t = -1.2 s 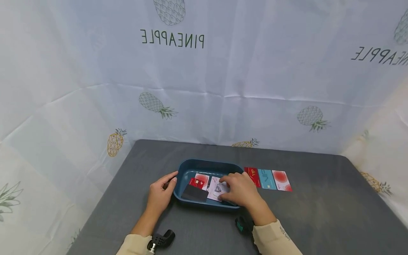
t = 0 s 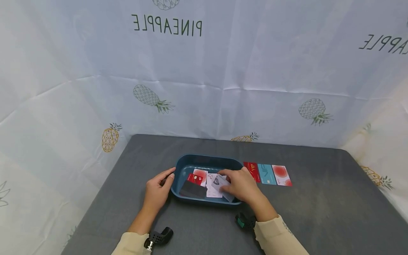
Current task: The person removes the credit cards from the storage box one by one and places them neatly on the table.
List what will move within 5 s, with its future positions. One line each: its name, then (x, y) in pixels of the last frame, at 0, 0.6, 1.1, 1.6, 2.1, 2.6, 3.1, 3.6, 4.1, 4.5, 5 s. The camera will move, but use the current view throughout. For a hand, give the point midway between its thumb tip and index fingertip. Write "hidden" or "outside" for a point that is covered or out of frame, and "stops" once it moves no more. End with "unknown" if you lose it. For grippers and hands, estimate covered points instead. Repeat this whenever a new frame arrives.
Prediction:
white card with diamond picture: (222, 186) (223, 175) (229, 171) (263, 161) (294, 168) (297, 175) stops
right hand: (219, 184) (221, 172) (231, 166) (268, 156) (303, 166) (307, 173) (307, 173) (307, 176) (306, 177) (306, 178) (308, 175)

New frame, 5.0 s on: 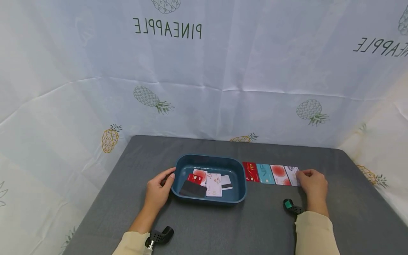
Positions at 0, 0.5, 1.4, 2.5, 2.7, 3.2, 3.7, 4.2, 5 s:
right hand: (305, 174) (286, 154) (223, 172) (213, 185) (212, 186) (213, 189) (213, 185) (213, 183) (215, 177)

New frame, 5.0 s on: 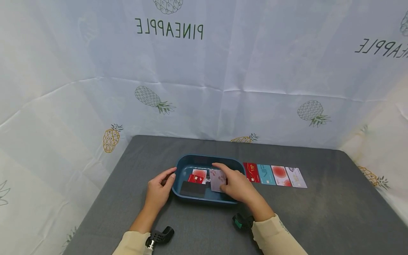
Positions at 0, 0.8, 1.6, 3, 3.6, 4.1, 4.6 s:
pale pink patterned card: (218, 181) (223, 171) (312, 172) (311, 177) stops
right hand: (216, 177) (228, 175) (320, 175) (320, 180) (318, 183) (318, 183) (321, 178)

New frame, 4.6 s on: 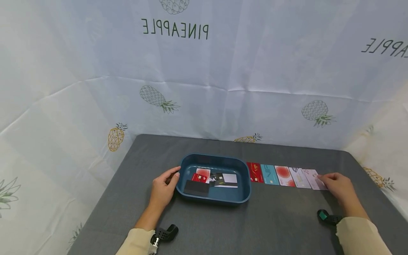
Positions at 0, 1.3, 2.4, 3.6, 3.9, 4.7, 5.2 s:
black VIP card: (216, 179) hidden hidden (213, 185) (214, 184) (211, 173) (213, 171)
plain black card: (196, 188) (196, 188) (196, 189) (192, 180) stops
right hand: (326, 178) (212, 176) (203, 192) (209, 187) (208, 184) (210, 175) (215, 173)

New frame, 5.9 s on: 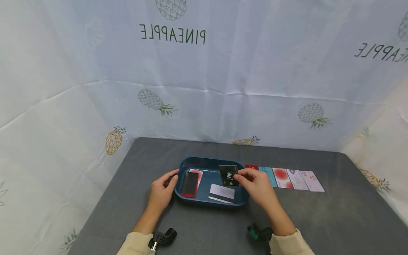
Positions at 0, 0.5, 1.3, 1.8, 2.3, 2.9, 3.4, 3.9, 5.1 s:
black VIP card: (229, 176) (237, 173) (250, 177) (256, 183) (260, 196) (258, 199) stops
right hand: (236, 178) (245, 174) (257, 177) (262, 183) (269, 196) (266, 200) stops

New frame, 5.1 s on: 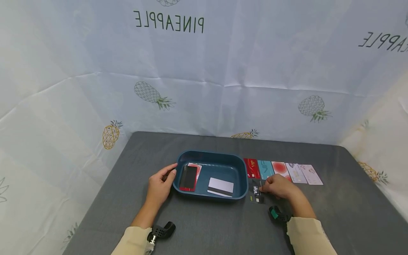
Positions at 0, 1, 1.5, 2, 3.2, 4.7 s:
white card with magnetic stripe: (221, 187) (221, 187) (218, 186) (218, 186) (217, 178) (223, 163)
right hand: (264, 194) (230, 178) (215, 187) (215, 188) (216, 177) (230, 164)

